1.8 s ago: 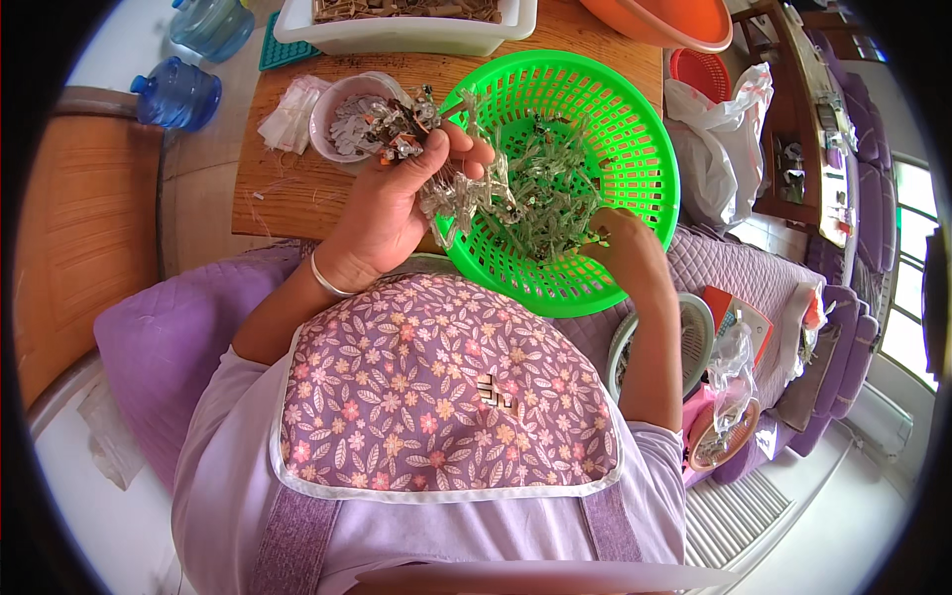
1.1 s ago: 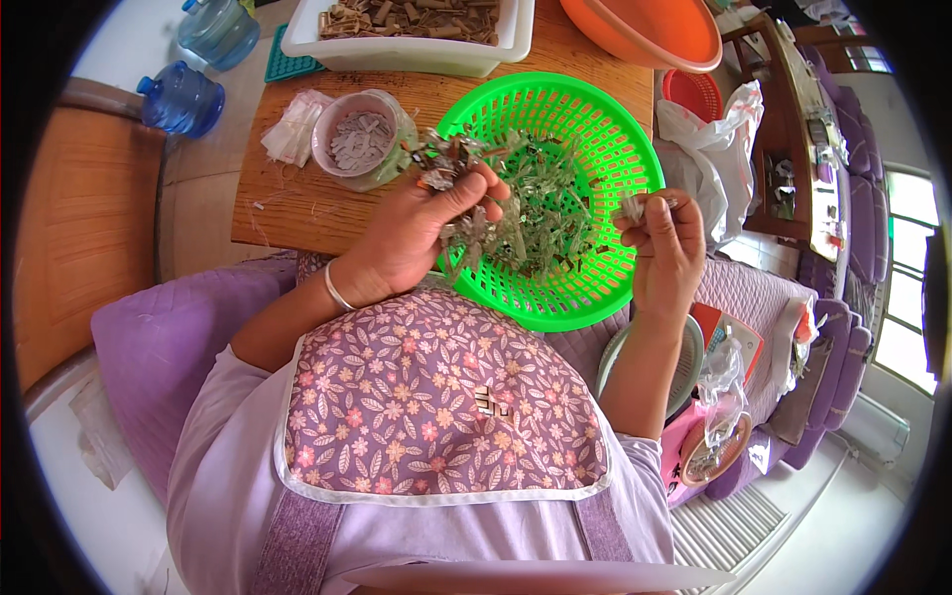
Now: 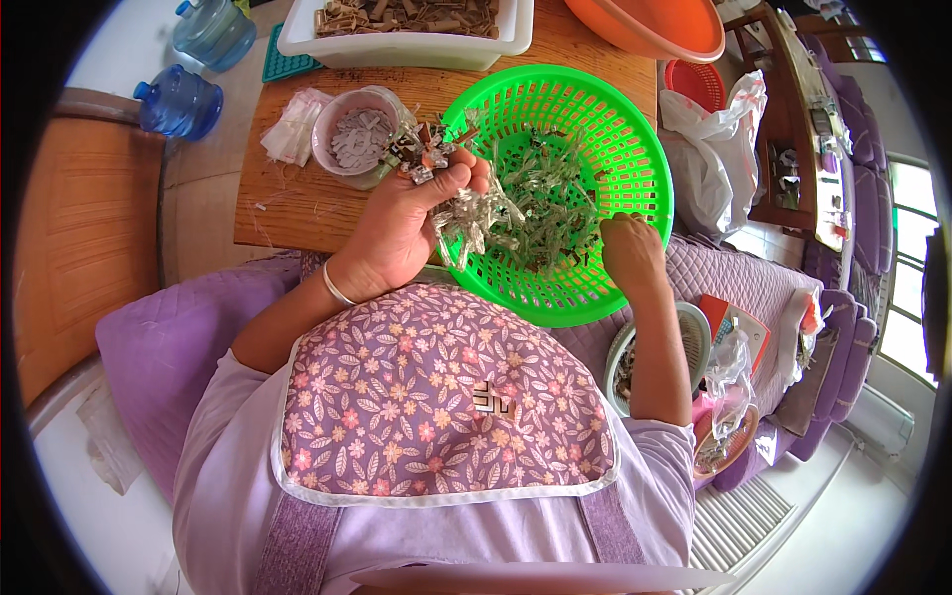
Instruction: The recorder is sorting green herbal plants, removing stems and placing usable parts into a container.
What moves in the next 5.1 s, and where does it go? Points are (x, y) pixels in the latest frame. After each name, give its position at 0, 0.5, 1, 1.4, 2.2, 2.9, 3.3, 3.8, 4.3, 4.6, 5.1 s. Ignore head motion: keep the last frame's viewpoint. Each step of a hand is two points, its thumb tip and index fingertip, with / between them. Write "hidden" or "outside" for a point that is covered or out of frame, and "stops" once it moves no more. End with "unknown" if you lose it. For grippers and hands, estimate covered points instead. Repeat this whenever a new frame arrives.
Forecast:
bundle of silvery-green herb sprigs: (454, 181) (490, 208) (455, 189) (454, 187) (512, 202) (481, 198) (509, 202) (726, 41) outside (598, 15) (598, 15)
left hand: (462, 167)/(468, 164) (511, 198)/(521, 193) (476, 168)/(488, 181) (476, 170)/(481, 170) (526, 196)/(535, 180) (505, 178)/(509, 171) (527, 194)/(534, 176) (648, 37)/(639, 31) outside (620, 32)/(610, 19) (617, 85)/(614, 67)
right hand: (616, 241)/(614, 237) (583, 224)/(586, 207) (610, 226)/(612, 198) (587, 261)/(587, 249) (572, 199)/(583, 201) (620, 189)/(611, 171) (543, 204)/(550, 194) (637, 238)/(646, 230) (640, 272)/(645, 264) (625, 260)/(629, 251) (613, 201)/(614, 186)

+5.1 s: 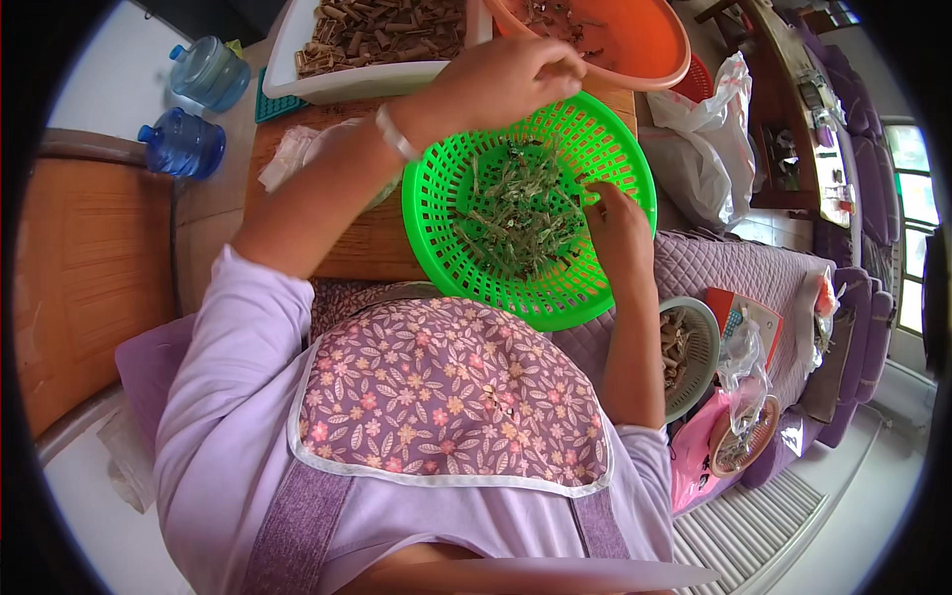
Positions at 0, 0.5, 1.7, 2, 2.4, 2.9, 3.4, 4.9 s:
small bunch of herb sprigs: hidden hidden hidden (502, 172) (492, 174) (511, 175) (500, 163) (462, 156)
leafy herb sprig with stem: hidden (563, 163) (539, 169) (533, 184) (531, 189) (563, 183) (547, 189) (614, 218)
left hand: (574, 88)/(573, 71) (498, 209)/(506, 206) (539, 183)/(543, 159) (525, 180)/(530, 172) (515, 166)/(517, 168) (538, 185)/(538, 179) (524, 166)/(525, 165) (467, 126)/(471, 121)
right hand: (596, 204)/(596, 189) (612, 184)/(614, 161) (546, 175)/(547, 143) (534, 177)/(540, 169) (546, 191)/(549, 179) (582, 188)/(587, 178) (565, 193)/(570, 180) (671, 216)/(678, 205)

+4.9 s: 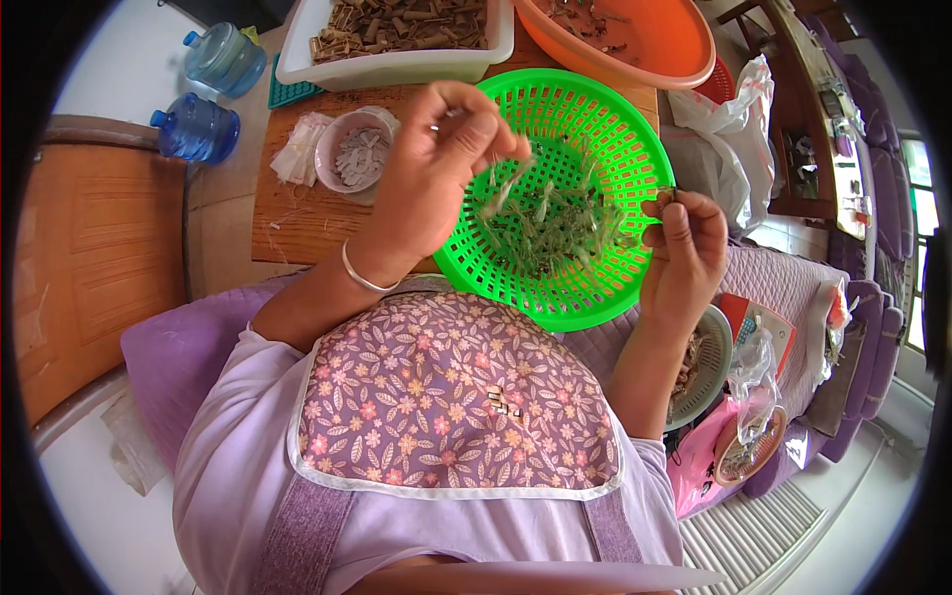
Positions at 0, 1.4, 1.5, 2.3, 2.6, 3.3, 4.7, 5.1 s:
small bunch of herb sprigs: (473, 146) (471, 142) (478, 148) (521, 188) (522, 187) (516, 185) (520, 174) (513, 181)
leafy herb sprig with stem: (632, 216) (549, 206) (549, 206) (560, 212) (554, 216) (557, 215) (562, 210) (566, 196)
left hand: (479, 115)/(483, 110) (486, 128)/(497, 128) (502, 140)/(510, 138) (552, 211)/(539, 208) (557, 207)/(544, 209) (543, 198)/(552, 202) (550, 187)/(540, 192) (551, 200)/(540, 198)
right hand: (691, 217)/(699, 205) (572, 219)/(573, 209) (573, 219)/(574, 209) (575, 220)/(578, 209) (573, 217)/(580, 205) (587, 210)/(593, 199) (583, 212)/(588, 205) (592, 208)/(600, 203)

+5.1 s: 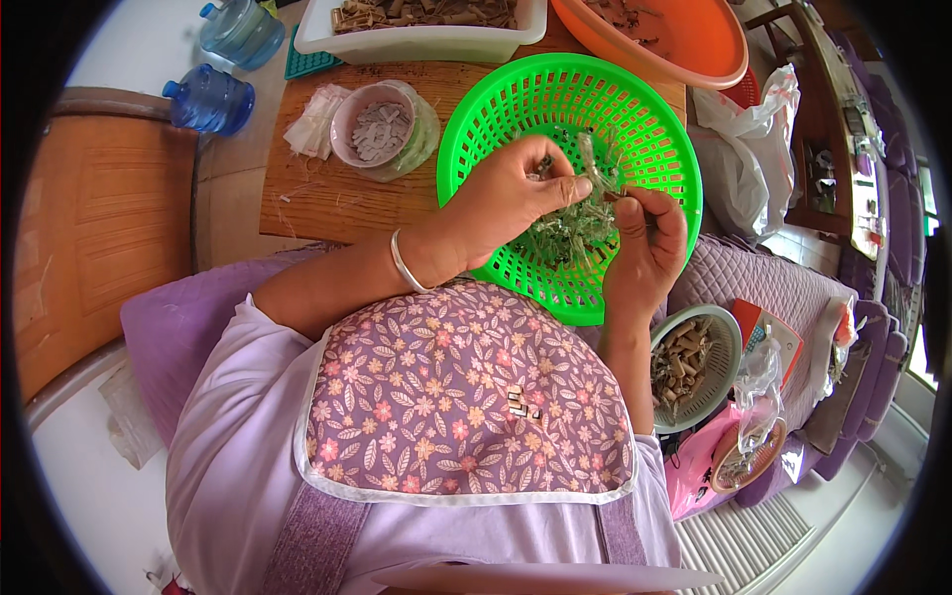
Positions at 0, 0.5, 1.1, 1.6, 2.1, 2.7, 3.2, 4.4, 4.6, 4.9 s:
small bunch of herb sprigs: (544, 167) (508, 138) (518, 134) (559, 148) (594, 157) (580, 169) (578, 174) (568, 148) (582, 157) (586, 160)
leafy herb sprig with stem: (598, 187) (615, 201) (610, 201) (585, 205) (588, 199) (596, 213) (595, 210) (590, 206) stops
left hand: (583, 190)/(570, 186) (579, 217)/(636, 191) (577, 238)/(591, 236) (597, 163)/(580, 158) (591, 172)/(587, 149) (600, 199)/(592, 189) (606, 190)/(602, 195) (591, 144)/(593, 122) (606, 170)/(598, 114) (606, 181)/(606, 115)

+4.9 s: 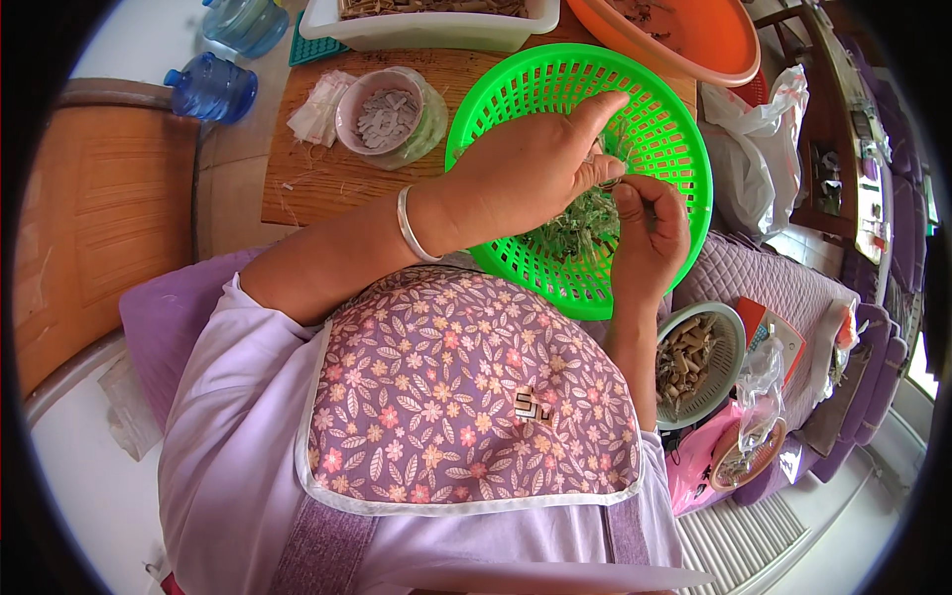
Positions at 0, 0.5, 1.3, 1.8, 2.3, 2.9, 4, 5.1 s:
small bunch of herb sprigs: (598, 152) (581, 138) (563, 125) (549, 115) (583, 152) (534, 118) (498, 174) (533, 127)
leafy herb sprig with stem: (604, 193) (600, 206) (637, 211) (626, 188) (613, 134) hidden hidden hidden
herb sprig with pale curled leaves: hidden hidden hidden hidden hidden hidden (564, 131) (646, 165)
left hand: (618, 173)/(619, 106) (614, 140)/(613, 137) (558, 99)/(576, 75) (584, 118)/(594, 97) (617, 183)/(610, 141) (576, 112)/(576, 131) (535, 180)/(533, 174) (569, 131)/(566, 133)
right hand: (618, 187)/(626, 186) (624, 185)/(632, 180) (687, 203)/(689, 195) (672, 186)/(681, 171) (641, 154)/(642, 144) (591, 183)/(598, 158) (571, 141)/(578, 121) (654, 179)/(658, 166)

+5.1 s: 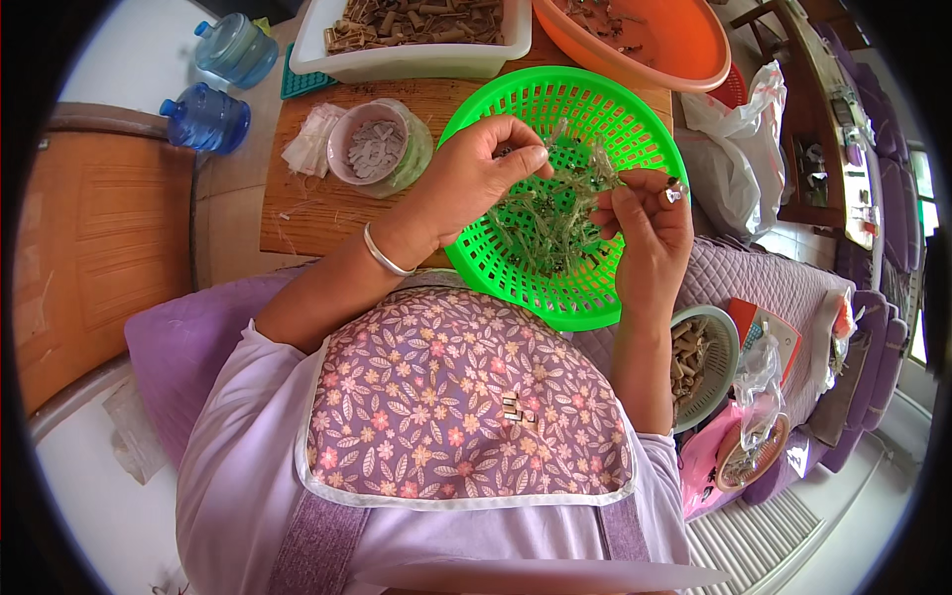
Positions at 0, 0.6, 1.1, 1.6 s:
small bunch of herb sprigs: (509, 152) (516, 147) (541, 163) (534, 161)
herb sprig with pale curled leaves: (617, 178) (619, 183) (609, 186) (598, 188)
left hand: (542, 153)/(540, 155) (545, 142)/(550, 133) (571, 165)/(570, 170) (568, 167)/(558, 174)
right hand: (625, 191)/(629, 177) (637, 199)/(636, 171) (622, 201)/(624, 170) (603, 197)/(608, 174)

